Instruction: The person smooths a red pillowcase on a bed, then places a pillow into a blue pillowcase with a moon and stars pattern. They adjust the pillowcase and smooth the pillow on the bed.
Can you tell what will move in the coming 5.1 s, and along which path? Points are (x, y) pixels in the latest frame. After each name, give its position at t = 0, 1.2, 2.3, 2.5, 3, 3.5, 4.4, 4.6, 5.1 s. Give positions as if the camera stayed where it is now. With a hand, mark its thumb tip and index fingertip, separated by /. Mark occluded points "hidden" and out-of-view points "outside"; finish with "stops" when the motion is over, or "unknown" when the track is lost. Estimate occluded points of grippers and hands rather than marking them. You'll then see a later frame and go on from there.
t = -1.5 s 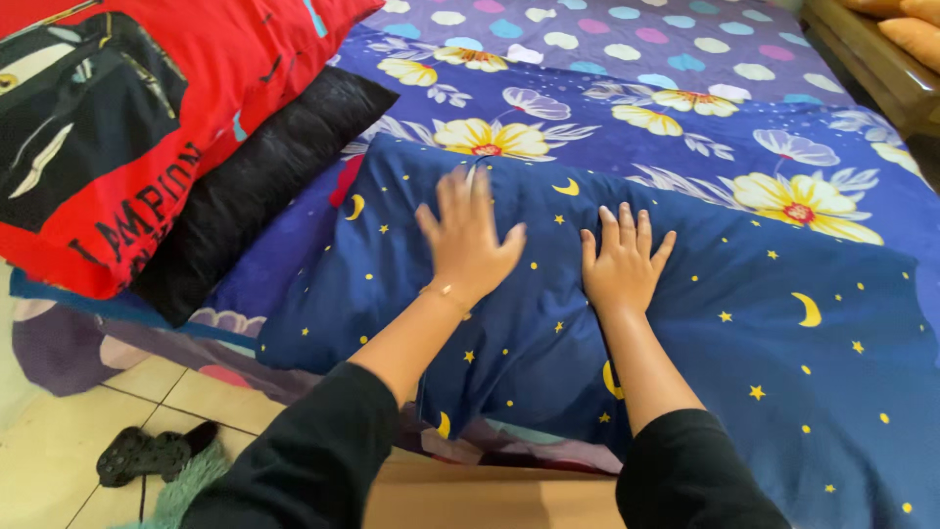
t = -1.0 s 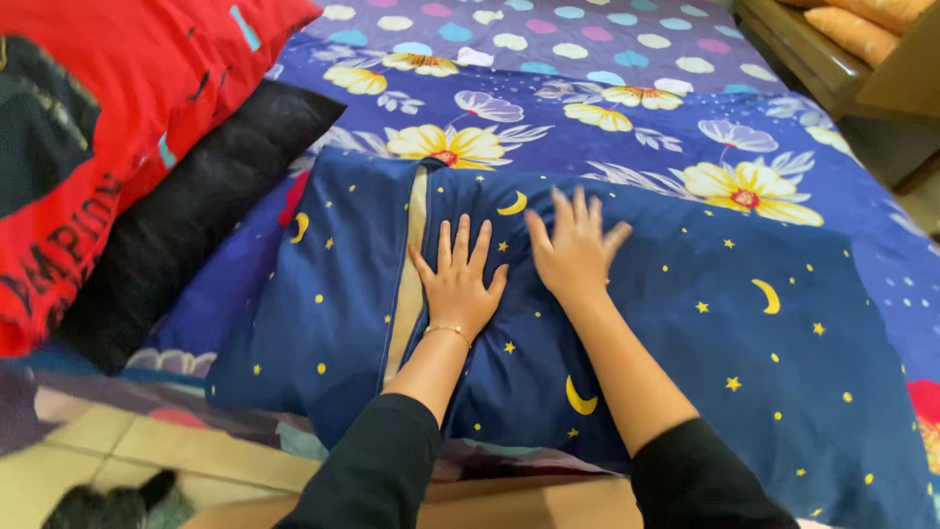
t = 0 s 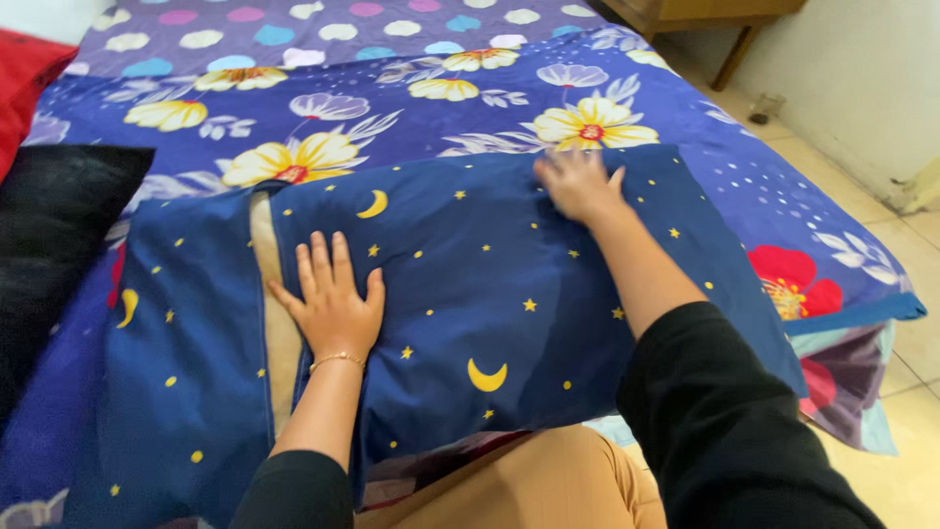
left hand: (375, 273)/(336, 235) (364, 266)/(323, 231) (372, 266)/(328, 230) (373, 266)/(328, 231) (375, 268)/(331, 231) (368, 268)/(326, 232) (365, 269)/(324, 234) (365, 266)/(323, 233) (364, 257)/(321, 225)
right hand: (539, 177)/(551, 152) (540, 226)/(560, 196) (367, 220)/(374, 170) (365, 234)/(371, 188) (342, 231)/(348, 186) (429, 192)/(449, 160) (561, 185)/(581, 159) (609, 183)/(632, 154) (494, 215)/(513, 180)

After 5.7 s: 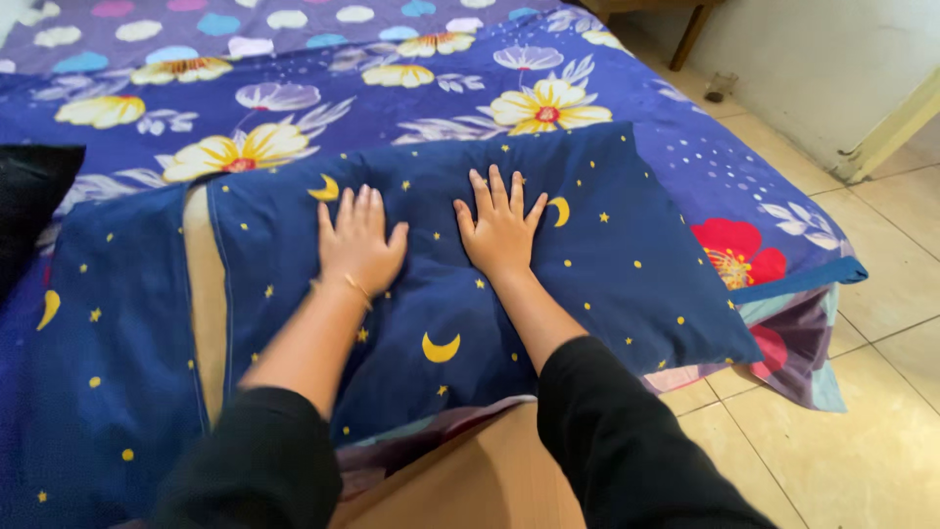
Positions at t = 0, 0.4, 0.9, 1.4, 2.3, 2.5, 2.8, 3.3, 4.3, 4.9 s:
blue moon-and-stars pillow: (394, 282) (395, 288) (403, 300) (422, 289) (436, 280) (419, 237) (314, 1) (391, 245) stops
left hand: (405, 229)/(374, 190) (238, 267)/(187, 240) (227, 269)/(188, 253) (170, 258)/(159, 248) (162, 205)/(175, 184) (51, 83)/(52, 61) outside (134, 390)/(110, 341) (188, 268)/(126, 257) (316, 209)/(296, 180)
right hand: (461, 207)/(478, 174) (459, 208)/(476, 176) (469, 210)/(485, 178) (472, 175)/(487, 159) (521, 151)/(514, 123) (553, 61)/(553, 25) (614, 25)/(641, 3) (528, 274)/(534, 266) (596, 184)/(616, 167) (335, 216)/(332, 188)

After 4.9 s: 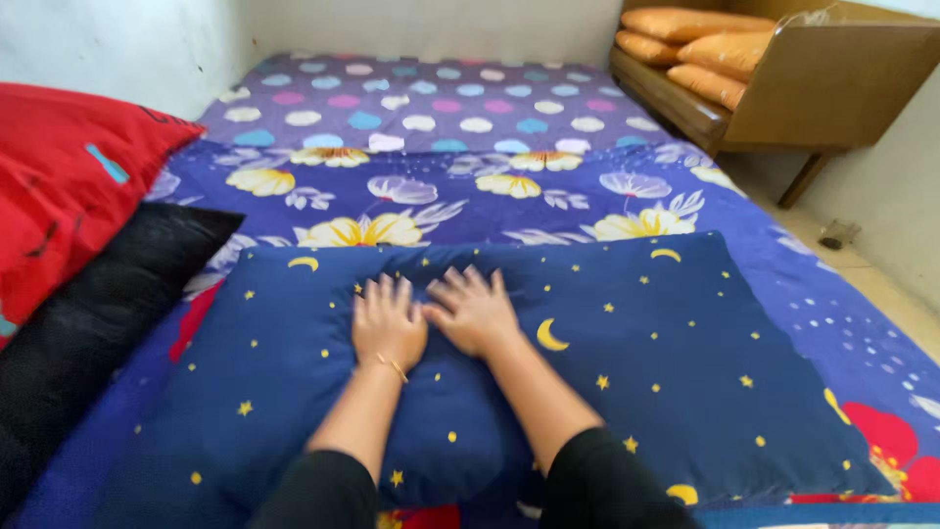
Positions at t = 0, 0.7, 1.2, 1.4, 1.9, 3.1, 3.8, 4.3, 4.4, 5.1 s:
blue moon-and-stars pillow: (492, 367) (492, 367) (489, 354) (482, 354) (484, 353) (468, 343) (443, 334) (390, 333) (381, 334) (484, 345)
left hand: (415, 301)/(404, 271) (292, 285)/(255, 276) (225, 384)/(170, 389) (213, 389)/(169, 413) (165, 403)/(138, 426) (159, 443)/(162, 441) (141, 448)/(151, 443) (145, 447)/(148, 445) (139, 446)/(143, 442) (152, 461)/(148, 444)
right hand: (432, 313)/(434, 284) (655, 267)/(671, 249) (824, 365)/(856, 380) (820, 375)/(838, 399) (770, 325)/(792, 320) (78, 517)/(71, 484) (180, 404)/(164, 365) (184, 298)/(205, 258) (155, 343)/(155, 292) (359, 380)/(352, 329)

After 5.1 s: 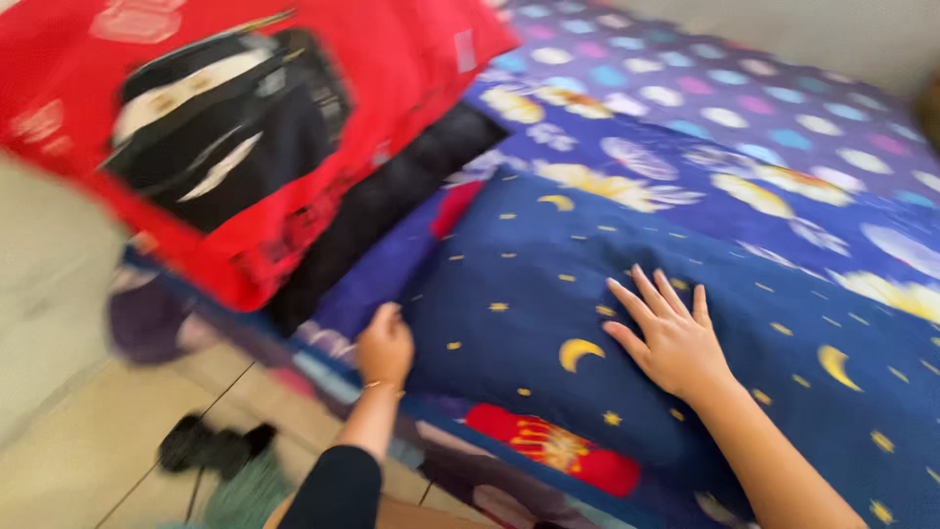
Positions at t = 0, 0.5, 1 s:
blue moon-and-stars pillow: (702, 345) (726, 354) (726, 354)
left hand: (397, 315)/(397, 301) (461, 262)/(440, 241) (662, 310)/(646, 262)
right hand: (612, 329)/(618, 280) (695, 305)/(723, 277) (728, 313)/(750, 285)

